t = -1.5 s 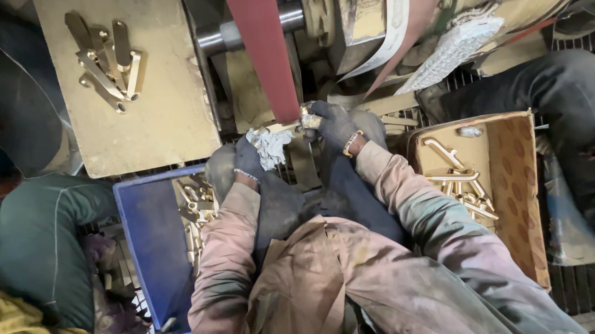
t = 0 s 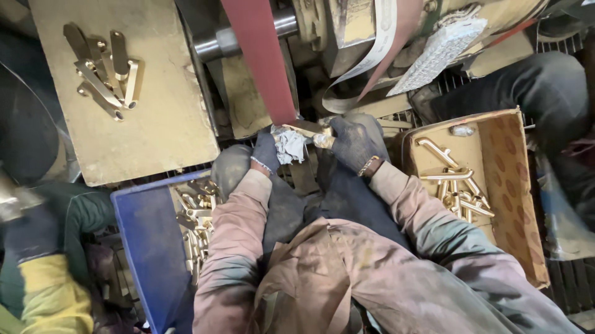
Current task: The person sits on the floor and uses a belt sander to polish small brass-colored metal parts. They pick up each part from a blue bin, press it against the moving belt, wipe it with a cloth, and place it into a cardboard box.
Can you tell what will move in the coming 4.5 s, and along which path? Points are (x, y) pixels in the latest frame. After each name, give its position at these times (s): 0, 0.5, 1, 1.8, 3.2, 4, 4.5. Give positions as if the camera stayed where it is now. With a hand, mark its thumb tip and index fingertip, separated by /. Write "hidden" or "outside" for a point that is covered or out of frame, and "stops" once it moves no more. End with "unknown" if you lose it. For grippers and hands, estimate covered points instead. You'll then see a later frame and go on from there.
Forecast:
brass lever handle: (303, 130) (292, 131) (299, 129) (298, 127) (296, 129) (314, 182) (313, 188)
crumpled gray cloth: (290, 146) (279, 147) (289, 145) (289, 144) (283, 145) (288, 204) (290, 210)
left hand: (282, 132)/(289, 127) (269, 132)/(277, 127) (270, 127)/(279, 122) (272, 128)/(281, 122) (269, 128)/(274, 119) (289, 195)/(291, 172) (291, 203)/(290, 176)
right hand: (319, 141)/(327, 125) (301, 133)/(307, 119) (317, 131)/(320, 118) (317, 129)/(320, 121) (306, 124)/(305, 125) (339, 193)/(334, 166) (335, 201)/(328, 172)

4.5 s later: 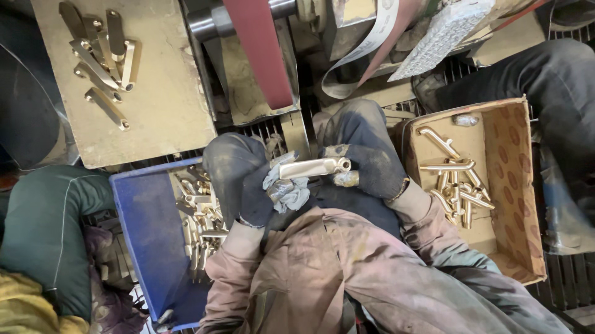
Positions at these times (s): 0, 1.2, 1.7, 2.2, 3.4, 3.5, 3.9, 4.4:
brass lever handle: (312, 168) (294, 132) (295, 148) (293, 170) hidden hidden hidden hidden
crumpled gray cloth: (289, 189) (282, 138) (281, 157) (282, 183) (211, 217) (208, 215) (216, 215) (215, 198)
left hand: (290, 183)/(290, 156) (284, 122)/(286, 117) (286, 151)/(284, 133) (290, 177)/(282, 159) (203, 210)/(201, 211) (203, 205)/(202, 206) (197, 206)/(202, 202) (214, 189)/(211, 177)
right hand: (334, 182)/(328, 153) (296, 156)/(299, 144) (305, 165)/(301, 152) (305, 170)/(297, 162) (290, 168)/(287, 155) (291, 168)/(287, 154) (289, 168)/(286, 155) (296, 171)/(291, 156)

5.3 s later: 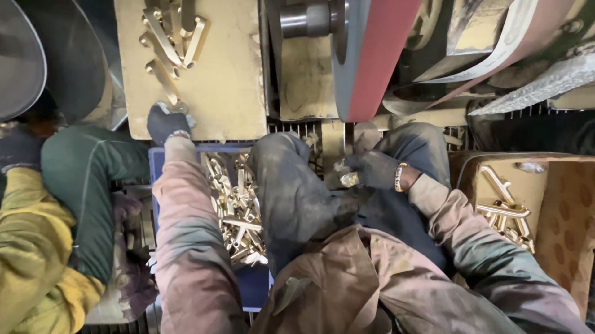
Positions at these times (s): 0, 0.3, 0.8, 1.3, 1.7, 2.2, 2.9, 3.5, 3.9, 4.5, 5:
brass lever handle: (164, 82) (165, 85) (213, 159) (307, 184) (342, 197) (345, 191) (331, 133) (331, 124) (331, 120) (345, 179) (344, 194)
crumpled gray cloth: (185, 118) (173, 104) (224, 200) (282, 225) (318, 223) (331, 225) (315, 161) (316, 144) (316, 141) (323, 218) (330, 235)
left hand: (181, 107)/(174, 109) (177, 106)/(173, 107) (207, 187)/(220, 188) (284, 206)/(294, 206) (318, 202)/(323, 189) (323, 184)/(322, 165) (313, 143)/(316, 131) (312, 120)/(313, 121) (310, 118)/(312, 123) (298, 181)/(302, 166) (321, 197)/(324, 182)
right hand: (345, 182)/(340, 168) (343, 183)/(338, 168) (343, 181)/(341, 168) (364, 184)/(348, 179) (373, 182)/(362, 183) (379, 205)/(372, 177) (362, 140)/(359, 134) (360, 123)/(357, 120) (358, 120)/(354, 116) (373, 196)/(371, 171) (376, 208)/(369, 179)

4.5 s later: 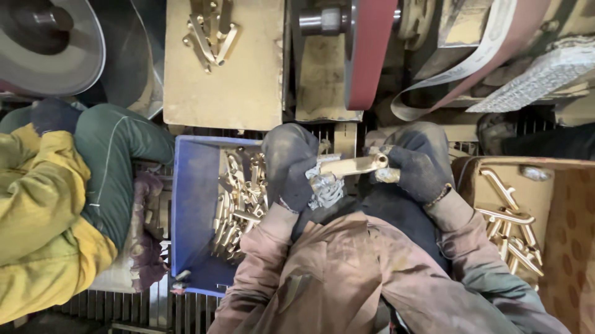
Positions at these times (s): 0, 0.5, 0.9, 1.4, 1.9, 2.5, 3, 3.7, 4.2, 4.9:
brass lever handle: (352, 166) (354, 176) (358, 175) (351, 152) (348, 113) (352, 129) (369, 136) (364, 119) (356, 116) (358, 117)
crumpled gray cloth: (325, 189) (329, 196) (332, 194) (324, 174) (327, 135) (328, 148) (341, 153) (345, 135) stops
left hand: (306, 152)/(311, 140) (324, 161)/(328, 148) (336, 167)/(339, 155) (314, 142)/(324, 136) (324, 113)/(321, 119) (325, 123)/(336, 120) (348, 136)/(356, 130) (343, 114)/(348, 115) (336, 114)/(341, 113) (343, 115)/(347, 111)
right hand: (376, 176)/(376, 154) (378, 188)/(374, 160) (377, 191)/(374, 160) (379, 158)/(373, 137) (370, 112)/(365, 110) (371, 135)/(372, 122) (387, 151)/(393, 134) (378, 125)/(388, 112) (374, 119)/(382, 112) (376, 116)/(380, 112)

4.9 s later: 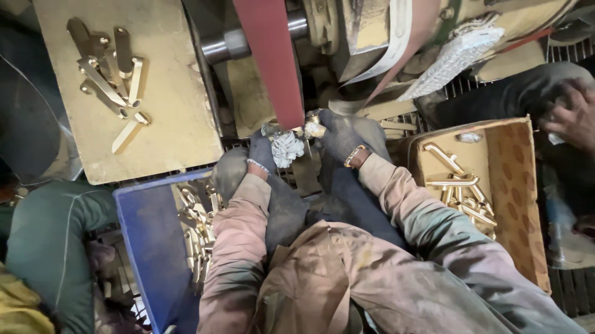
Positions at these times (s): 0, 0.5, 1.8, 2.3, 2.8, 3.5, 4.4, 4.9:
brass lever handle: (294, 130) (301, 128) (314, 186) (314, 180) (305, 128) (290, 132) (294, 148) (296, 146)
crumpled gray cloth: (287, 148) (293, 148) (288, 206) (289, 201) (290, 150) (281, 157) (281, 156) (283, 151)
left hand: (279, 130)/(282, 125) (283, 130)/(286, 123) (285, 187)/(289, 172) (286, 185)/(289, 170) (281, 131)/(287, 129) (272, 139)/(276, 139) (282, 140)/(284, 135) (284, 135)/(286, 130)
right hand: (309, 127)/(312, 121) (316, 124)/(318, 121) (341, 204)/(335, 178) (340, 197)/(335, 170) (324, 129)/(325, 128) (310, 136)/(314, 137) (301, 166)/(305, 155) (303, 163)/(303, 155)

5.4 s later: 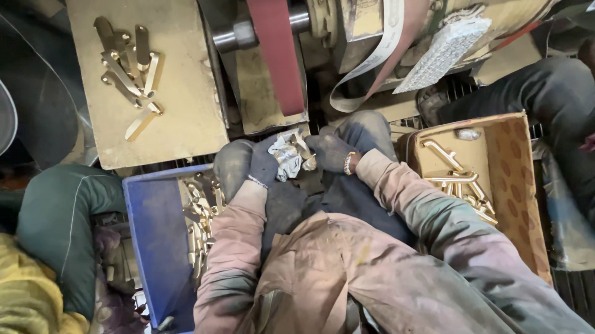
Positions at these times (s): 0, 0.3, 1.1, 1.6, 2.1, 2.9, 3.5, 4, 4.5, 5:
brass lever handle: (302, 148) (297, 145) (259, 167) (195, 196) hidden hidden hidden hidden hidden hidden
brass lever handle: (140, 122) (140, 122) (140, 122) (140, 122) (140, 122) (140, 122) (141, 111) (152, 119) (162, 127) (173, 153)
crumpled gray cloth: (286, 158) (283, 159) (249, 191) (199, 220) (223, 234) (211, 205) (138, 125) (179, 152) (195, 155) (191, 176)
left hand: (288, 149)/(288, 136) (288, 148)/(287, 134) (224, 169)/(237, 158) (172, 206)/(180, 192) (203, 221)/(206, 215) (197, 198)/(192, 194) (138, 132)/(133, 125) (160, 142)/(157, 138) (180, 144)/(172, 147) (170, 170)/(162, 169)

